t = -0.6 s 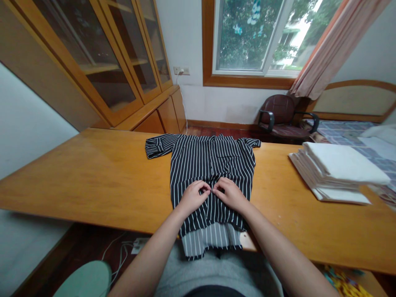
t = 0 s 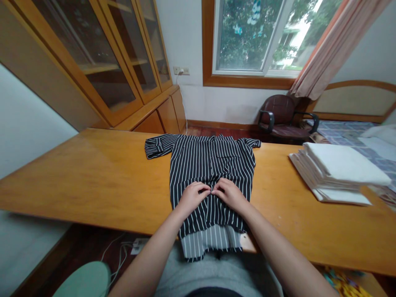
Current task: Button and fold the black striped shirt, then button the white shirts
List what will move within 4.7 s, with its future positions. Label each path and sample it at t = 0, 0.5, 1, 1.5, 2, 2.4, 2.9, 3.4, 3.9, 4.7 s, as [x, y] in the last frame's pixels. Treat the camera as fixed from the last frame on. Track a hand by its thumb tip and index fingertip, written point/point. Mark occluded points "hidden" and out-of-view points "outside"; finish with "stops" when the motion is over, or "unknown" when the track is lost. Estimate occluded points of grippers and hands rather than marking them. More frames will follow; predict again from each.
black striped shirt: [211, 181] [211, 181] [212, 181] [213, 186] [217, 194] [225, 198] [224, 197] [222, 197] [223, 197] [222, 193]
left hand: [209, 191]/[211, 191] [209, 191]/[211, 192] [208, 191]/[209, 193] [210, 206]/[212, 209] [220, 253]/[221, 256] [209, 185]/[212, 180] [216, 185]/[217, 176] [158, 170]/[163, 167] [163, 165]/[164, 167] [214, 162]/[212, 166]
right hand: [212, 191]/[214, 193] [211, 191]/[212, 191] [219, 188]/[228, 199] [223, 180]/[223, 177] [234, 202]/[234, 204] [255, 225]/[253, 226] [225, 168]/[220, 169] [222, 170]/[219, 171] [222, 171]/[218, 172] [214, 165]/[215, 167]

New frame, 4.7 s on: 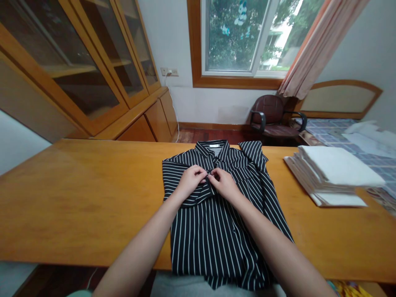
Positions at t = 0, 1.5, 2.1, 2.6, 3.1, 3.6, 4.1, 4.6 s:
black striped shirt: [220, 208] [218, 207] [218, 208] [218, 207] [217, 206] [219, 208] [196, 209] [171, 212]
left hand: [209, 173]/[207, 177] [207, 179]/[204, 181] [206, 179]/[203, 181] [206, 178]/[203, 180] [193, 164]/[195, 166] [211, 187]/[213, 175] [175, 188]/[181, 181] [182, 169]/[183, 171]
right hand: [209, 176]/[210, 177] [209, 182]/[208, 184] [209, 183]/[206, 184] [210, 181]/[209, 184] [218, 174]/[214, 179] [222, 169]/[217, 172] [225, 179]/[222, 173] [204, 196]/[198, 189]

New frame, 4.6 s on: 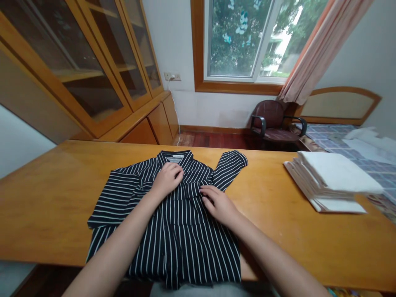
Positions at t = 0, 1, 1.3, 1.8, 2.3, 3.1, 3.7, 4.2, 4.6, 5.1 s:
black striped shirt: [171, 214] [165, 212] [163, 212] [162, 212] [161, 210] stops
left hand: [183, 173]/[185, 174] [202, 180]/[207, 174] [198, 182]/[201, 168] [192, 173]/[198, 167] [206, 187]/[204, 185] [206, 189]/[207, 186] [205, 185]/[206, 186] [202, 178]/[203, 182] [204, 183]/[205, 183] [205, 181]/[204, 186]
right hand: [204, 199]/[198, 193] [230, 159]/[227, 150] [217, 204]/[205, 196] [202, 196]/[203, 190] [212, 185]/[210, 186] [217, 179]/[214, 180] [218, 177]/[216, 178] [208, 184]/[209, 181] [210, 184]/[208, 183] [208, 186]/[206, 185]

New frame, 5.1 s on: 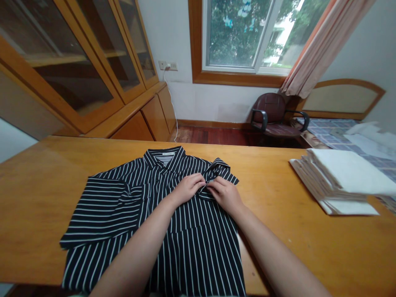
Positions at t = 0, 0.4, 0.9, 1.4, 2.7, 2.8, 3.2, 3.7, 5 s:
black striped shirt: [156, 214] [156, 215] [156, 215] [156, 216] [156, 215] [156, 215] [156, 215] [167, 218] [186, 218]
left hand: [205, 182]/[204, 187] [205, 182]/[205, 187] [206, 182]/[206, 187] [205, 182]/[205, 187] [185, 163]/[188, 166] [182, 162]/[186, 164] [182, 163]/[185, 164] [200, 179]/[202, 177] [176, 185]/[181, 181]
right hand: [209, 188]/[206, 187] [208, 188]/[205, 187] [209, 190]/[205, 188] [214, 186]/[209, 183] [206, 194]/[203, 188] [204, 196]/[202, 184] [199, 210]/[198, 189] [208, 194]/[208, 192] [210, 214]/[211, 184]

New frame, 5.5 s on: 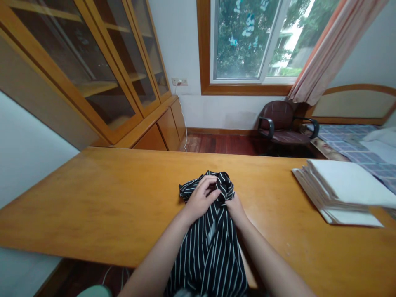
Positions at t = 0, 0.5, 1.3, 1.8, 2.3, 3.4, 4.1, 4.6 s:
black striped shirt: [209, 223] [216, 199] [203, 199] [191, 194] [118, 186] [112, 186] [115, 189] [115, 189]
left hand: [220, 191]/[221, 185] [211, 200]/[195, 175] [191, 190]/[195, 172] [202, 195]/[205, 184] [134, 180]/[134, 171] [124, 193]/[125, 186] [144, 190]/[141, 182] [183, 194]/[187, 188]

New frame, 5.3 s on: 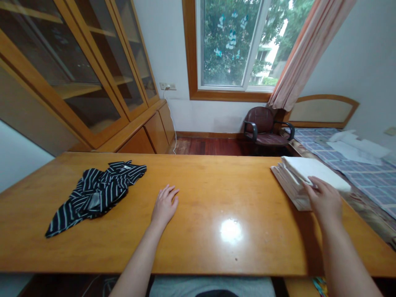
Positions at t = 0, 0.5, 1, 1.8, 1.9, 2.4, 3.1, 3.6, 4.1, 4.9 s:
folded white cloth: [314, 172] [314, 171] [289, 171] [202, 192] [201, 193] [205, 198] [199, 195] [217, 200] [218, 201] [209, 214]
left hand: [175, 197]/[179, 191] [175, 197]/[179, 192] [177, 197]/[181, 192] [157, 193]/[160, 186] [155, 192]/[153, 184] [178, 199]/[182, 188] [159, 179]/[155, 171] [193, 191]/[196, 185] [204, 183]/[204, 183] [203, 189]/[204, 179]
right hand: [305, 182]/[306, 179] [310, 175]/[311, 174] [288, 173]/[288, 169] [210, 199]/[200, 200] [214, 199]/[207, 194] [222, 207]/[217, 203] [235, 203]/[234, 192] [253, 206]/[253, 206] [204, 232]/[197, 232] [217, 205]/[212, 198]

